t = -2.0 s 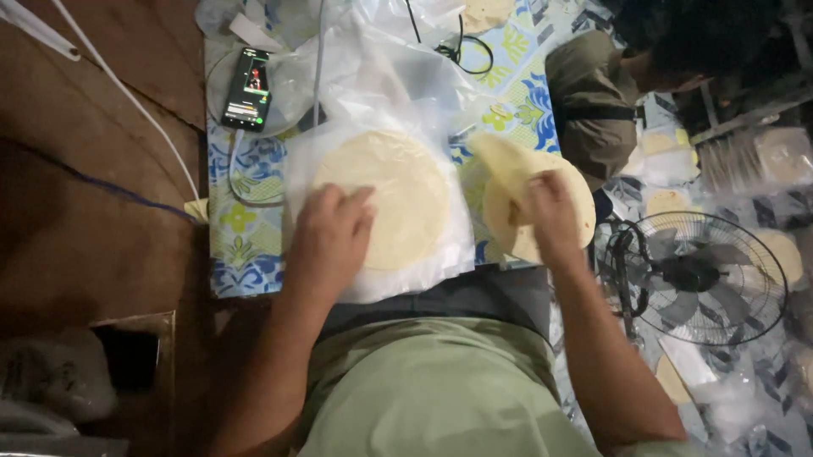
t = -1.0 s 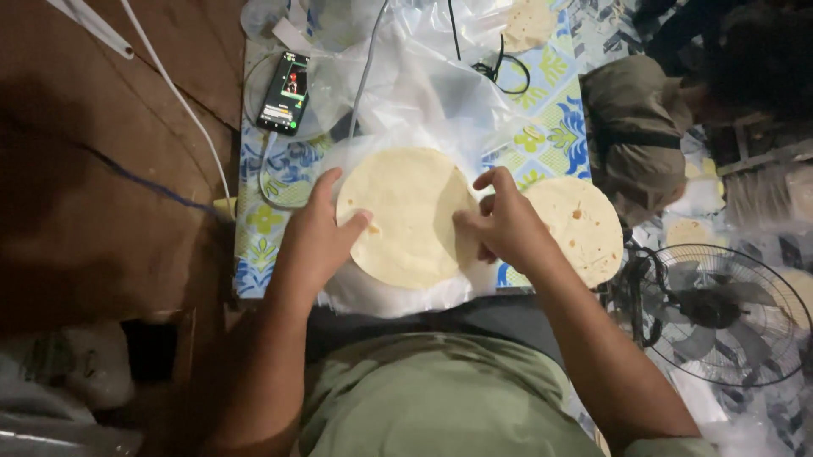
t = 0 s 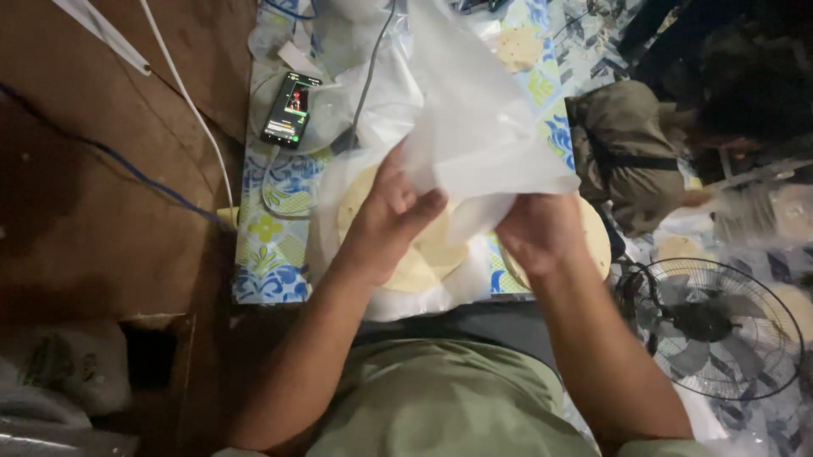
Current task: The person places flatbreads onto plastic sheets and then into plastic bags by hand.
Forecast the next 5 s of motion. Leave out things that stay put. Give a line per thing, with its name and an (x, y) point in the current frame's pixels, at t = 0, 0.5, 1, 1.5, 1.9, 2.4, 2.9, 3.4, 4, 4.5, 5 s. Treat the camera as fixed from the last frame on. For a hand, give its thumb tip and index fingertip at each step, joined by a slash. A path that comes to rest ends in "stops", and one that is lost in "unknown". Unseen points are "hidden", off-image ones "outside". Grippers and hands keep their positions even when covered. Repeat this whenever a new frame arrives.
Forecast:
brown-spotted flatbread: (565, 244) (565, 244) (565, 244) (565, 244) (565, 244) (565, 244) (659, 240) (640, 250) (698, 244) (620, 246) (603, 234)
plain pale flatbread: hidden hidden hidden hidden hidden hidden hidden hidden (595, 235) (572, 240) (585, 229)
translucent plastic sheet: (480, 133) (399, 197) (399, 221) (399, 229) (425, 225) stops
translucent plastic sheet: hidden hidden hidden hidden (565, 260) (578, 280) (591, 299) (602, 304) (548, 310) (545, 325) (589, 291)
left hand: (436, 197)/(423, 149) (354, 216)/(350, 210) (344, 278)/(351, 279) (343, 282)/(350, 284) (316, 273)/(320, 284) (467, 250)/(459, 199) (443, 245)/(454, 201) (543, 337)/(555, 317) (546, 342)/(548, 341) (501, 380)/(497, 376) (562, 314)/(577, 300)
right hand: (536, 144)/(506, 129) (462, 191)/(478, 169) (474, 206)/(482, 197) (390, 275)/(382, 223) (581, 232)/(590, 253) (546, 288)/(552, 265) (613, 253)/(615, 248) (608, 252)/(599, 251) (547, 269)/(561, 253) (520, 281)/(537, 263) (614, 251)/(608, 254)

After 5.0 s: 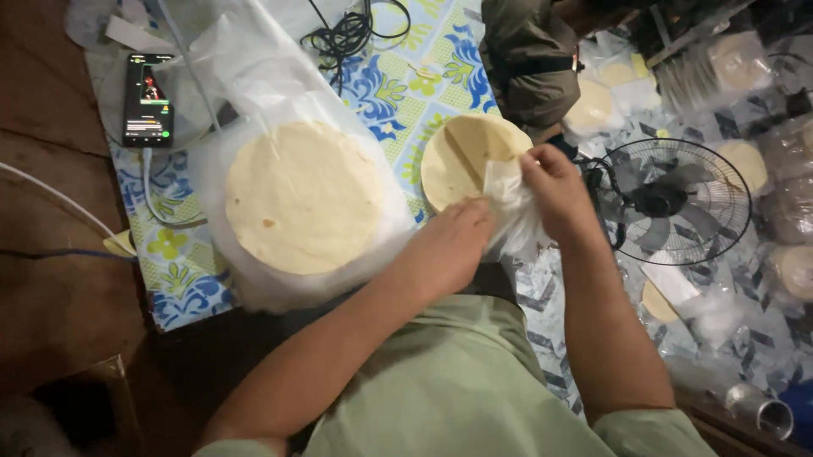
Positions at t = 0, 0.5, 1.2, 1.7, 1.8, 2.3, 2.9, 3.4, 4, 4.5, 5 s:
brown-spotted flatbread: (483, 155) (606, 103) (465, 144) (464, 154) (460, 152) (473, 170) stops
plain pale flatbread: (490, 147) (614, 94) (472, 144) (554, 164) (577, 170) (610, 143) (298, 192) (315, 200) (389, 218) (400, 91) (400, 91)
translucent plastic sheet: (512, 209) (638, 145) (487, 241) (574, 237) (614, 241) (615, 256) (549, 289) (420, 329) (531, 312) (509, 170) (399, 232)
left hand: (480, 247)/(492, 227) (471, 240)/(478, 210) (467, 176)/(464, 164) (428, 136)/(441, 118) (412, 131)/(425, 114) (405, 151)/(429, 153) (189, 210)/(262, 159) (186, 217)/(278, 168) (312, 204)/(357, 181) (315, 104)/(275, 67) (358, 228)/(361, 216)
right hand: (523, 161)/(520, 166) (673, 71)/(668, 70) (488, 185)/(485, 186) (621, 177)/(618, 178) (655, 176)/(645, 170) (665, 177)/(596, 198) (494, 252)/(498, 245) (391, 251)/(372, 220) (544, 184)/(476, 203) (569, 82)/(530, 85) (443, 207)/(446, 196)

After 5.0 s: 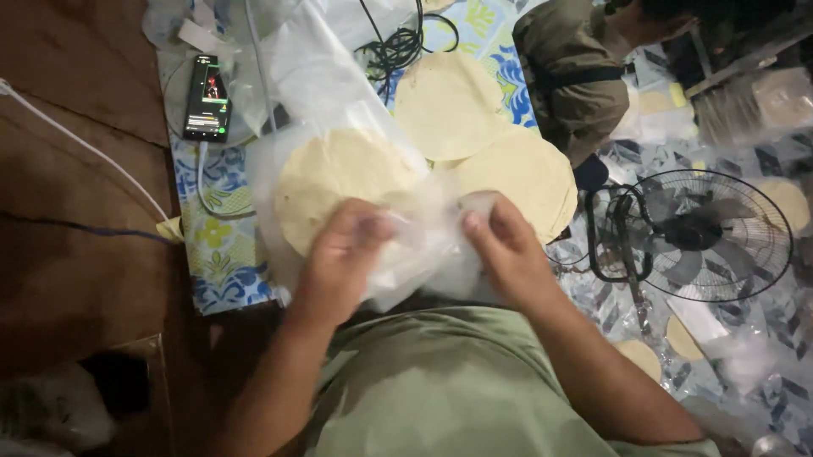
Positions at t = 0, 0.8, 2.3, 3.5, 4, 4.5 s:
brown-spotted flatbread: (518, 182) (496, 142) (331, 208) stops
translucent plastic sheet: (426, 239) (348, 377) (330, 283) (336, 221) (333, 213) (333, 213)
left hand: (389, 231)/(391, 220) (272, 289)/(291, 323) (217, 255)/(243, 249) (244, 176)/(214, 166) (323, 196)/(310, 159) (336, 211)/(311, 172)
right hand: (470, 218)/(473, 208) (540, 135)/(530, 143) (359, 194)/(364, 135) (358, 210)/(367, 138) (356, 222)/(343, 178) (470, 248)/(481, 231)

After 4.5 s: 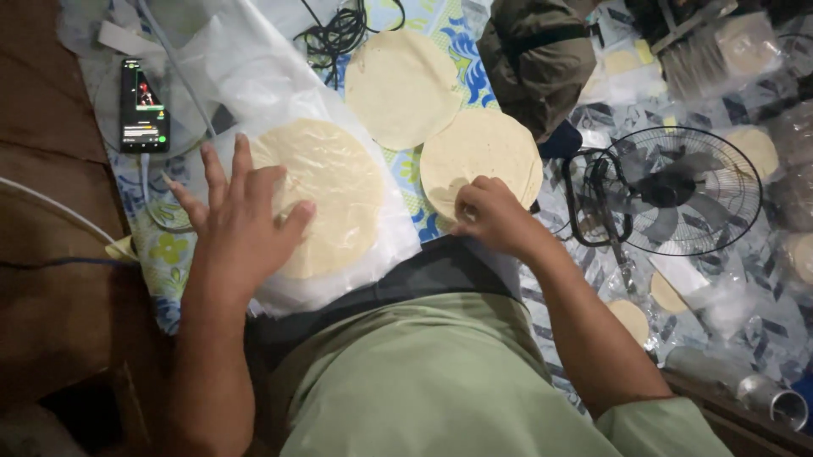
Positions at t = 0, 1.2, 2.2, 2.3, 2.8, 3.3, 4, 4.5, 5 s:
pale round flatbread: (480, 165) (362, 199) (286, 226) stops
clear plastic sheet: hidden hidden hidden hidden hidden (258, 152) (277, 206) (275, 214) (253, 239)
left hand: (309, 208)/(278, 171) (239, 241)/(238, 217) (264, 236)/(215, 206) (270, 232)/(216, 198) (302, 210)/(265, 194) (274, 140)/(295, 114) (258, 268)/(233, 250) (247, 279)/(228, 249) (316, 232)/(291, 205)
right hand: (454, 231)/(463, 214) (377, 109)/(376, 92) (226, 100)/(243, 82) unknown

